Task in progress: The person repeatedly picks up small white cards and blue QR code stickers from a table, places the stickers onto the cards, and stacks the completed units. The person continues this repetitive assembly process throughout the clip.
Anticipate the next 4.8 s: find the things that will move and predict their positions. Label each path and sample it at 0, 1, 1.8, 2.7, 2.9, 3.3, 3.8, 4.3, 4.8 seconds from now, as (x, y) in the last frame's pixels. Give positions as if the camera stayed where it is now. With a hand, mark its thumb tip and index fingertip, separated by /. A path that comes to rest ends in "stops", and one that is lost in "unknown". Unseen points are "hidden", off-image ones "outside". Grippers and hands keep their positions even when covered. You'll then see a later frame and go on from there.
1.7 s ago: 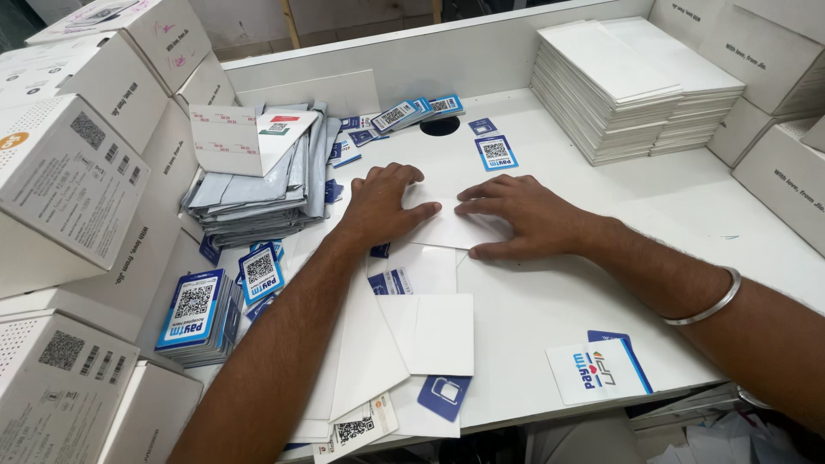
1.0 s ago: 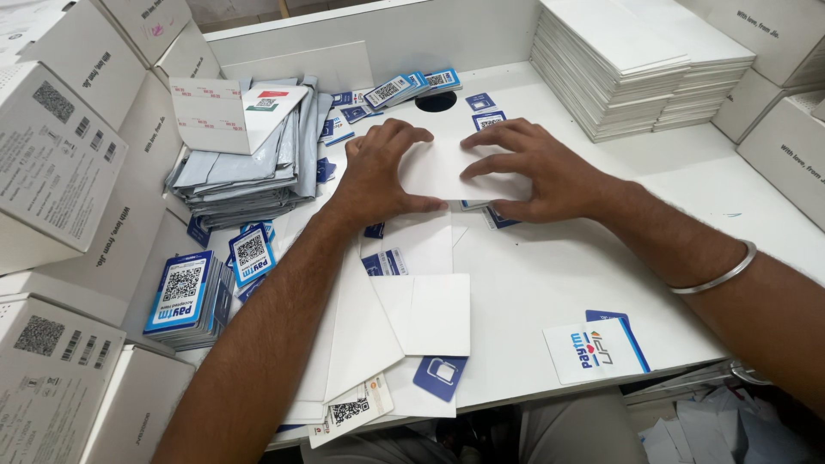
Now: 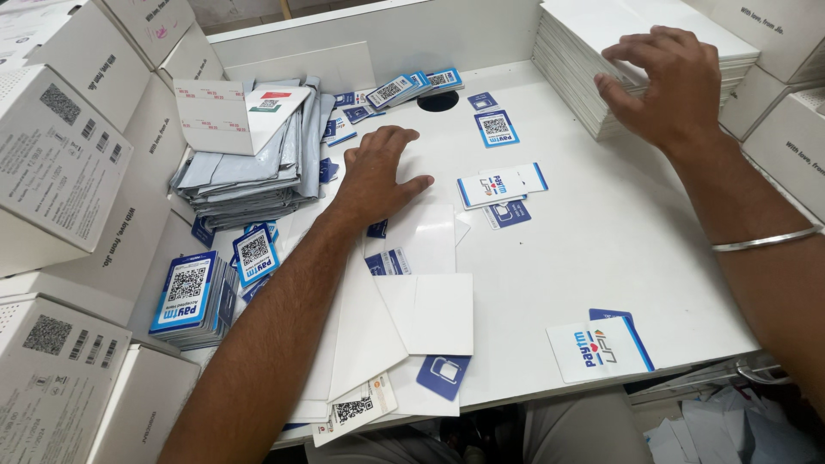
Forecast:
white rectangular card sheet: (625, 28) (650, 8) outside outside outside outside outside stops
long white card sheet: (363, 329) (363, 329) (363, 329) (363, 329) (363, 329) (363, 329) (345, 313) (421, 221) (437, 187)
left hand: (430, 187)/(416, 140) (427, 190)/(417, 148) (421, 188)/(415, 160) (390, 182)/(363, 166) (387, 185)/(359, 173) (379, 191)/(354, 191) (376, 152)/(363, 177) (357, 19)/(365, 65) (341, 74)/(348, 89)
right hand: (612, 84)/(618, 67) (649, 45)/(641, 51) (688, 35)/(673, 46) (677, 49)/(672, 50) (678, 45)/(674, 48) (680, 42)/(678, 57) (539, 104)/(543, 95) (470, 289)/(422, 214) (475, 205)/(444, 165)

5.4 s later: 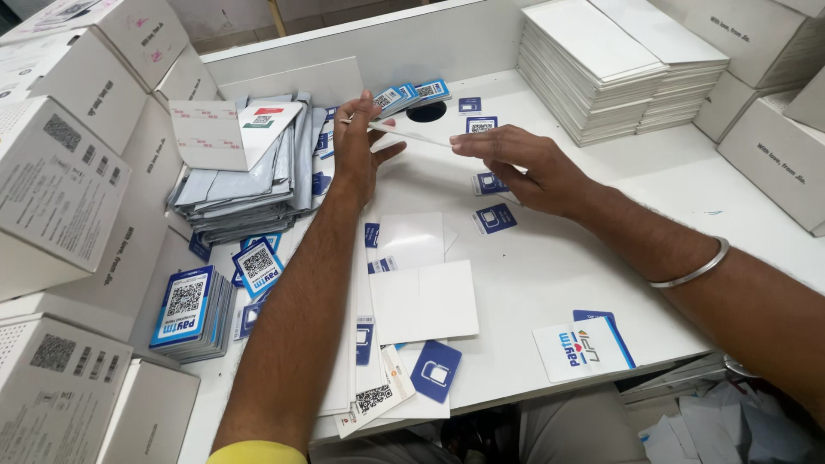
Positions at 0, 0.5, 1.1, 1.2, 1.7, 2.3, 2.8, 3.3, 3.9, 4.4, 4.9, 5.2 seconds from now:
long white card sheet: (425, 139) (430, 141) (456, 100) (478, 77) outside (653, 25) (644, 24) (638, 24) (637, 24) (654, 31) stops
Paytm UPI sticker card: (524, 163) (524, 163) (524, 163) (524, 163) (524, 163) (524, 163) (524, 163) (524, 163) (524, 163) (516, 165) (507, 167) (503, 171)
left hand: (366, 99)/(366, 104) (333, 93)/(363, 105) (348, 96)/(356, 91) (359, 96)/(368, 94) (370, 93)/(375, 92) (381, 102)/(378, 99) (379, 100)/(390, 107) (383, 103)/(392, 111) (396, 109)/(399, 118) (410, 131)/(409, 134) (440, 156)/(434, 147) (478, 201)/(470, 167)
right hand: (491, 165)/(458, 149) (484, 179)/(458, 153) (507, 136)/(490, 128) (525, 114)/(512, 107) (670, 51)/(658, 38) (652, 72)/(655, 63) (675, 72)/(654, 71) (673, 73)/(649, 62) (658, 73)/(647, 67) (476, 228)/(459, 187) (492, 185)/(489, 160) (491, 192)/(486, 163)

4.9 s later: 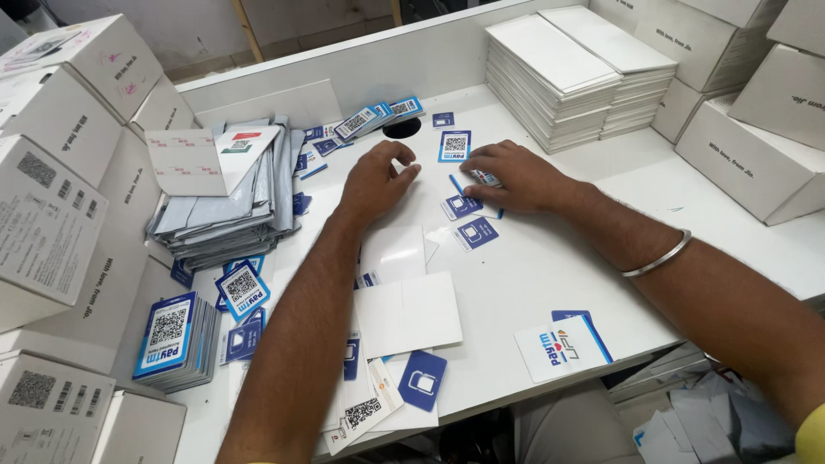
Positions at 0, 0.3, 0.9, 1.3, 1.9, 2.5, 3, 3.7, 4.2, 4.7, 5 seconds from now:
Paytm UPI sticker card: (482, 177) (479, 181) (473, 185) (449, 169) (384, 138) (440, 173) (447, 178) (445, 171) (425, 167) stops
Paytm UPI sticker card: hidden hidden hidden (483, 183) (488, 175) (473, 166) (456, 167) (445, 169) hidden hidden hidden
Paytm UPI sticker card: (490, 209) (490, 209) (490, 209) (490, 209) hidden hidden hidden hidden (459, 191) stops
left hand: (417, 170)/(410, 162) (456, 211)/(446, 179) (467, 213)/(457, 177) (442, 183)/(439, 166) (383, 124)/(377, 129) (433, 175)/(435, 153) (438, 171)/(437, 153) (447, 172)/(448, 162) (420, 168)/(427, 141) (415, 164)/(429, 152) (424, 165)/(436, 154)
right hand: (469, 195)/(465, 171) (469, 202)/(461, 174) (471, 201)/(458, 165) (471, 205)/(466, 162) (476, 193)/(483, 166) (478, 163)/(483, 146) (466, 175)/(470, 152) (468, 199)/(467, 164) (472, 210)/(471, 193) (484, 203)/(475, 185) (480, 201)/(469, 183)

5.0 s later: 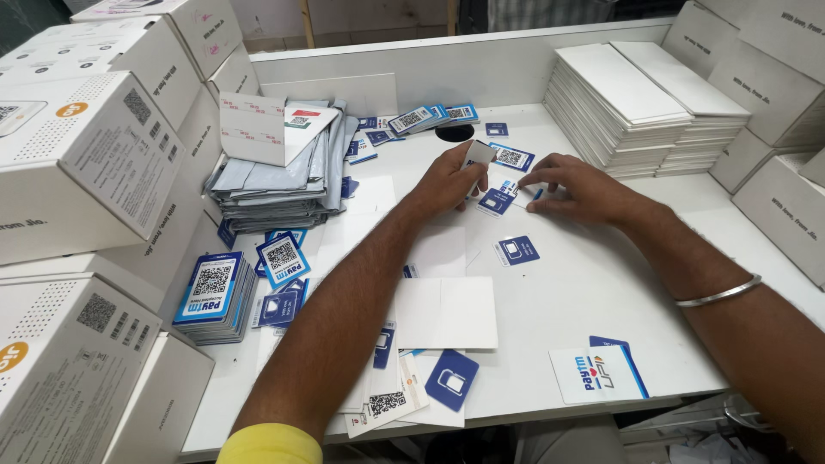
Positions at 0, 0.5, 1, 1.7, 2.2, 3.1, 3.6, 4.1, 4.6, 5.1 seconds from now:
Paytm UPI sticker card: (477, 165) (480, 161) (479, 162) (482, 163) (492, 172) (502, 179) (483, 157) (477, 154) (467, 146) (473, 153)
Paytm UPI sticker card: (520, 193) (522, 195) (525, 198) (529, 191) (528, 175) (507, 181) hidden hidden hidden hidden
left hand: (482, 167)/(493, 158) (495, 165)/(494, 159) (497, 171)/(495, 160) (504, 172)/(498, 164) (512, 210)/(505, 177) (506, 198)/(525, 176) (499, 166)/(497, 165) (498, 160)/(498, 153) (488, 153)/(483, 149) (496, 162)/(491, 155)
right hand: (530, 211)/(520, 192) (520, 213)/(522, 195) (514, 218)/(516, 189) (522, 203)/(517, 166) (536, 167)/(537, 158) (521, 174)/(526, 163) (522, 193)/(521, 173) (773, 168)/(710, 121) (687, 353)/(624, 294) (758, 352)/(677, 290)

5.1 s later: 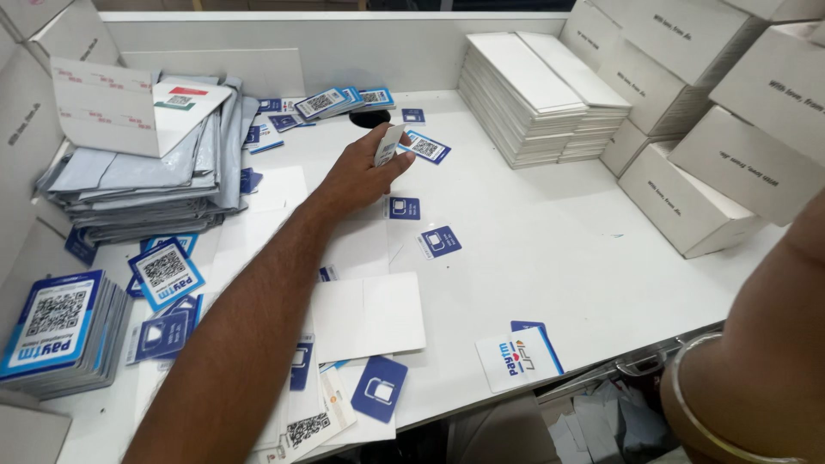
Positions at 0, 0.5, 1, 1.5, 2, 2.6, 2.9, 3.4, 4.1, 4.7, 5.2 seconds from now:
Paytm UPI sticker card: (388, 144) (382, 139) (384, 144) (378, 140) (371, 144) (395, 157) (400, 157) (409, 154) (420, 168) (424, 165) (427, 164)
blue Paytm QR sticker: (425, 147) (425, 147) (425, 145) (412, 168) (415, 176) (418, 168) (410, 158) hidden hidden hidden hidden
bunch of blue QR stickers: (342, 101) (342, 101) (342, 101) (342, 101) (342, 101) (342, 101) (342, 101) (342, 101) (342, 101) (360, 98) (372, 97)
left hand: (412, 154)/(407, 146) (402, 144)/(392, 121) (394, 147)/(392, 137) (381, 149)/(392, 119) (395, 142)/(389, 136) (428, 182)/(417, 145) (415, 173)/(423, 156) (407, 165)/(408, 127) (365, 147)/(334, 98) (371, 128)/(329, 100) (362, 118)/(340, 80)
right hand: (689, 380)/(606, 311) (427, 159)/(428, 135) (433, 168)/(433, 132) (419, 188)/(423, 174) (418, 198)/(425, 182) (422, 168)/(433, 151) (416, 181)/(414, 147) (400, 201)/(393, 134) (412, 193)/(416, 146) (416, 193)/(420, 142) (419, 190)/(422, 143)

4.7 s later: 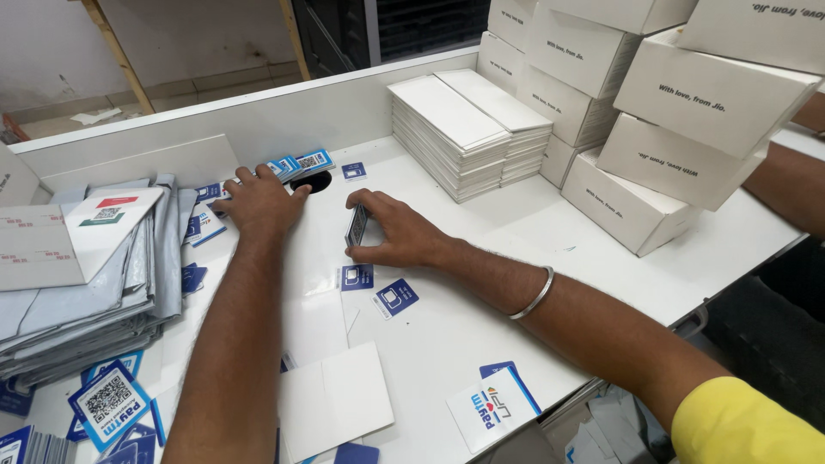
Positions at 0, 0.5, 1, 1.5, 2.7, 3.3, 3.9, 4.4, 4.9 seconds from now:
Paytm UPI sticker card: (357, 227) (359, 226) (359, 223) (357, 218) (341, 221) (351, 225) (346, 222) hidden hidden
bunch of blue QR stickers: (290, 168) (304, 162) (304, 149) (277, 169) (320, 211) (330, 212) (327, 222) (331, 229) (329, 236)
left hand: (306, 194)/(260, 175) (297, 184)/(268, 152) (291, 177)/(276, 149) (289, 184)/(266, 173) (329, 213)/(337, 192) (333, 208)/(337, 191) (359, 239)/(345, 194) (351, 240)/(330, 191) (352, 240)/(328, 184)
right hand: (354, 257)/(350, 205) (355, 253)/(352, 205) (355, 253)/(349, 203) (357, 252)/(347, 184) (339, 263)/(323, 187) (334, 263)/(324, 179) (333, 270)/(319, 184) (337, 281)/(303, 209) (338, 280)/(303, 212)

